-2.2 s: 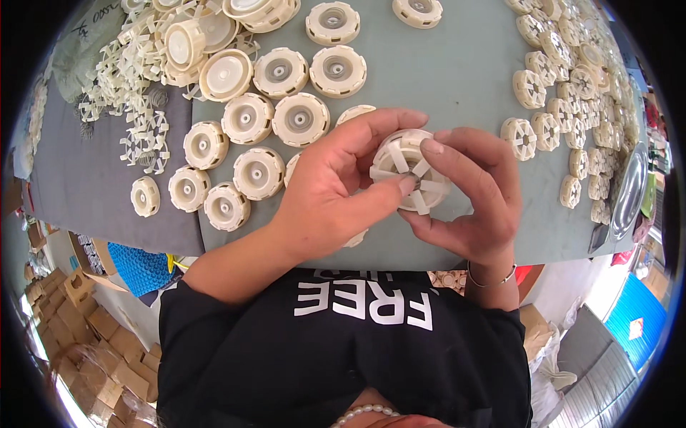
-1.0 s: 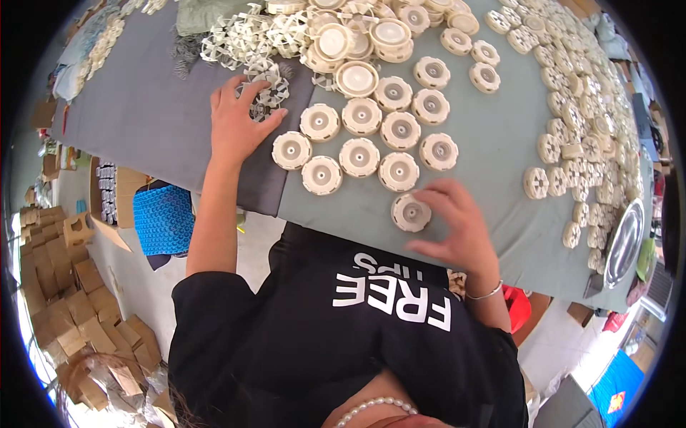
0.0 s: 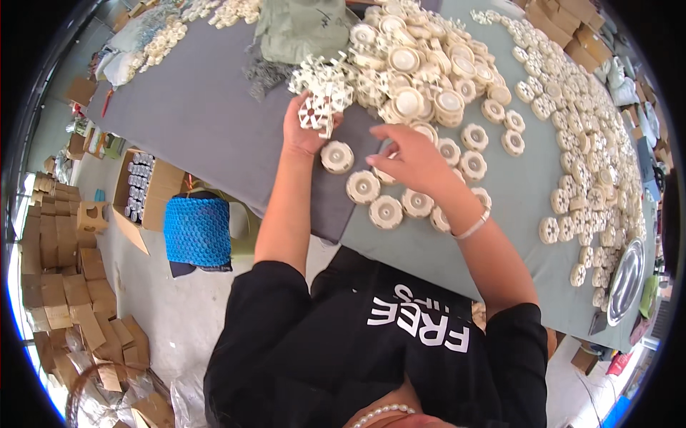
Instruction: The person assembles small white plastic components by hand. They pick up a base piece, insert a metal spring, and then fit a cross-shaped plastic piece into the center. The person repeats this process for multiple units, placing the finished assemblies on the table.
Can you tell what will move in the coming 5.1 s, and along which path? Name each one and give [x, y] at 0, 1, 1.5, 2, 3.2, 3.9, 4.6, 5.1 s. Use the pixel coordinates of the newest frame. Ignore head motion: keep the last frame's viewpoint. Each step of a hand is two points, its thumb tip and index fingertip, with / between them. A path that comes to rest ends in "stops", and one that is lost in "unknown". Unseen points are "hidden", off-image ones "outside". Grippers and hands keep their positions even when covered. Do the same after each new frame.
cream round plastic base: [479, 200] [479, 200] [486, 257] [485, 263] hidden hidden hidden hidden
cream round plastic base: [453, 179] [453, 179] [453, 179] [453, 179] [468, 261] [469, 262] hidden hidden
cream round plastic base: [443, 217] [443, 217] [443, 217] [443, 217] [443, 217] [443, 217] [452, 231] [452, 236]
white spoked plastic insert: hidden [519, 247] [515, 265] [478, 264] hidden hidden hidden hidden
white spoked plastic insert: hidden [502, 229] [502, 229] [502, 229] [508, 272] [484, 260] hidden hidden
left hand: [299, 95]/[320, 89] [513, 185]/[514, 169] [467, 276]/[484, 242] [470, 269]/[479, 244] [469, 277]/[484, 247] [472, 267]/[481, 242] [446, 255]/[461, 224] [445, 256]/[457, 219]
right hand: [372, 163]/[375, 132] [509, 258]/[526, 236] [509, 280]/[523, 256] [474, 284]/[487, 254] [502, 285]/[514, 262] [477, 276]/[489, 250] [501, 190]/[505, 176] [460, 240]/[462, 225]

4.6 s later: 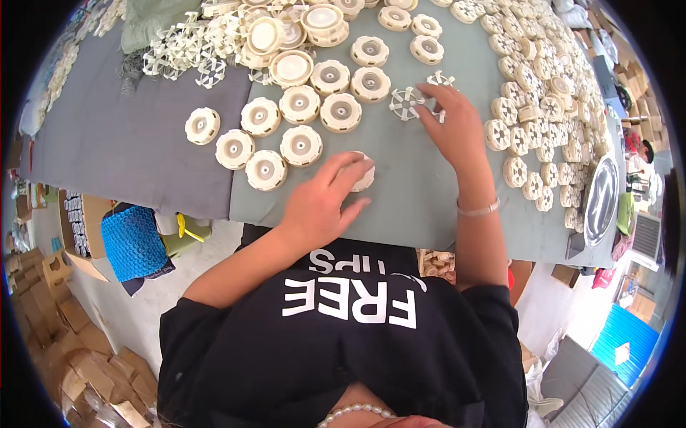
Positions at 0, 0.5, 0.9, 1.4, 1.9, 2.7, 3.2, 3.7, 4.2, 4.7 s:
cream round plastic base: [357, 171] [360, 178] [367, 188] [376, 195] [379, 199] hidden hidden hidden hidden hidden
cream round plastic base: [340, 112] [340, 112] [340, 112] [340, 112] [340, 112] [346, 113] [379, 183] stops
white spoked plastic insert: [442, 126] [442, 126] [442, 126] [442, 126] [442, 126] [446, 122] [441, 173] [442, 176] [380, 182] [379, 184]
white spoked plastic insert: [407, 103] [407, 103] [410, 156] [428, 175] [419, 187] hidden hidden hidden hidden hidden
left hand: [360, 202]/[368, 161] [359, 202]/[361, 155] [363, 211]/[371, 172] [370, 219]/[375, 173] [375, 221]/[372, 180] [343, 142]/[350, 102] [372, 209]/[383, 165] [377, 200]/[380, 175] [371, 192]/[371, 160] [375, 207]/[373, 160]
right hand: [419, 108]/[422, 89] [371, 180]/[370, 162] [420, 165]/[419, 150] [423, 194]/[437, 155] [423, 208]/[431, 171] [445, 134]/[455, 114] [452, 179]/[462, 163] [443, 194]/[448, 159] [389, 201]/[382, 169] [392, 204]/[381, 169]

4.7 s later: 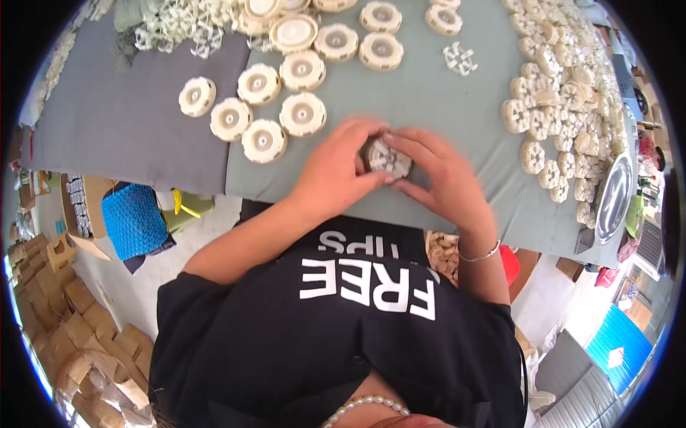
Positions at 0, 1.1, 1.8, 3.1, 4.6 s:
cream round plastic base: [381, 51] [399, 164] [396, 162] [387, 181] hidden
white spoked plastic insert: [460, 59] [468, 142] [402, 170] [390, 184] hidden
left hand: [383, 182]/[383, 131] [391, 190]/[406, 152] [390, 177]/[392, 140] [390, 187]/[405, 162] [393, 145]/[398, 132]
right hand: [401, 180]/[392, 141] [463, 161]/[472, 122] [414, 189]/[406, 149] [382, 208]/[399, 165] outside

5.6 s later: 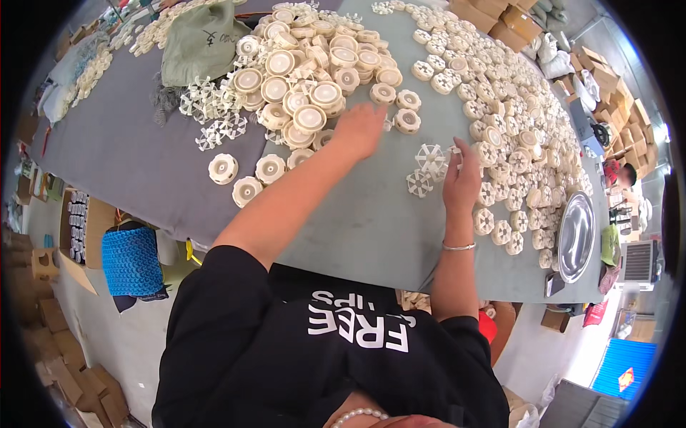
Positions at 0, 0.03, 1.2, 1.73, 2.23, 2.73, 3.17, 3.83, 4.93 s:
cream round plastic base: [363, 125] [363, 125] [363, 125] [368, 239] [364, 230] stops
cream round plastic base: [325, 140] [325, 140] [325, 140] [325, 140] [341, 164] [359, 191] stops
white spoked plastic insert: hidden hidden [387, 169] [372, 178] stops
white spoked plastic insert: hidden hidden [437, 186] [437, 186] [437, 186] [437, 186] hidden hidden [469, 236]
white spoked plastic insert: hidden hidden hidden [439, 240] [442, 225] [420, 205] stops
left hand: [368, 136]/[380, 111] [367, 137]/[380, 113] [400, 190]/[402, 147] [360, 259]/[374, 224] [326, 152]/[342, 134] [366, 208]/[363, 173] [370, 254]/[367, 217] [367, 250]/[367, 210] [367, 241]/[373, 225]
right hand: [452, 160]/[453, 143] [452, 160]/[454, 143] [443, 193]/[451, 184] [441, 257]/[450, 231] [441, 237]/[454, 216] [434, 149]/[433, 142] [408, 164]/[403, 145] [384, 193]/[382, 176] [457, 243]/[464, 221]

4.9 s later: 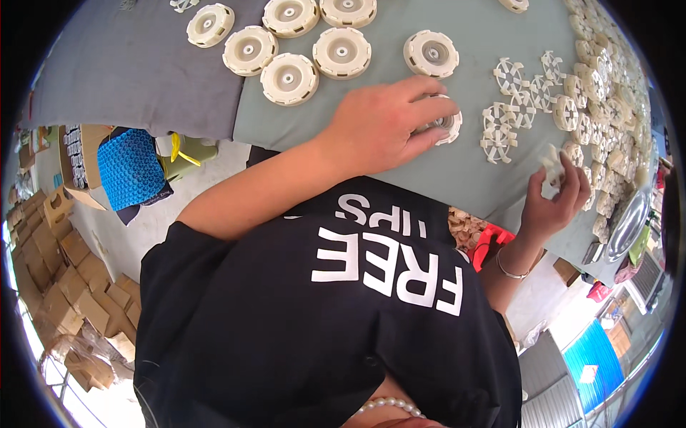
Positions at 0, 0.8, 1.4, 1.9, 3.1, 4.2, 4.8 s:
cream round plastic base: [431, 55] [431, 55] [431, 55] [433, 55] [434, 128] [434, 127] [575, 111]
white spoked plastic insert: [552, 167] [532, 168] [428, 122] hidden hidden hidden hidden
white spoked plastic insert: [499, 121] [499, 121] [499, 121] [499, 121] [528, 135] [439, 128] [584, 115]
white spoked plastic insert: [497, 144] [497, 144] [497, 144] [497, 144] [495, 126] hidden [484, 135]
left hand: [437, 134]/[450, 113] [428, 145]/[438, 104] [419, 129]/[432, 87] [433, 89]/[443, 31] [420, 158]/[441, 99] [419, 140]/[434, 85] [440, 156]/[455, 103]
right hand: [538, 169]/[557, 150] [526, 189]/[546, 159] [427, 157]/[441, 111] [531, 185]/[562, 165] [512, 151]/[540, 121] [447, 160]/[439, 110] [560, 123]/[584, 107]

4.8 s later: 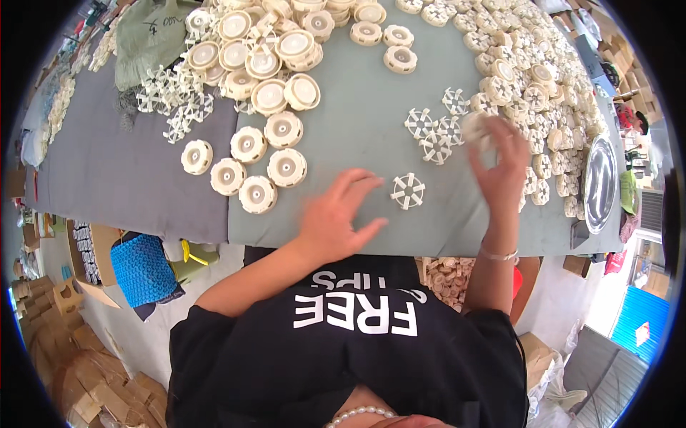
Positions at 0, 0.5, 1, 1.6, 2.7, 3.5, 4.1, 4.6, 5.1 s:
white spoked plastic insert: [407, 190] [393, 198] [356, 201] [304, 138] stops
white spoked plastic insert: [435, 148] [436, 144] [436, 140] [423, 192] [373, 206] hidden hidden hidden hidden
cream round plastic base: [400, 59] [357, 36] [374, 162] [379, 173] [372, 206] hidden hidden hidden hidden
bunch of metal springs: hidden hidden hidden hidden hidden [136, 103] [121, 122] [130, 140] [127, 161]
left hand: [379, 221]/[376, 176] [394, 213]/[402, 180] [356, 217]/[360, 187] [382, 195]/[378, 157] [367, 213]/[369, 181] [145, 103]/[128, 108] [107, 123]/[117, 112] [115, 137]/[123, 130] [113, 160]/[119, 146]
right hand: [473, 145]/[484, 119] [356, 57]/[355, 32] [432, 145]/[438, 115] [442, 202]/[437, 187] [382, 230]/[381, 194] [410, 187]/[407, 177] [409, 191]/[409, 178] [362, 30]/[365, 19] [349, 43]/[347, 18]

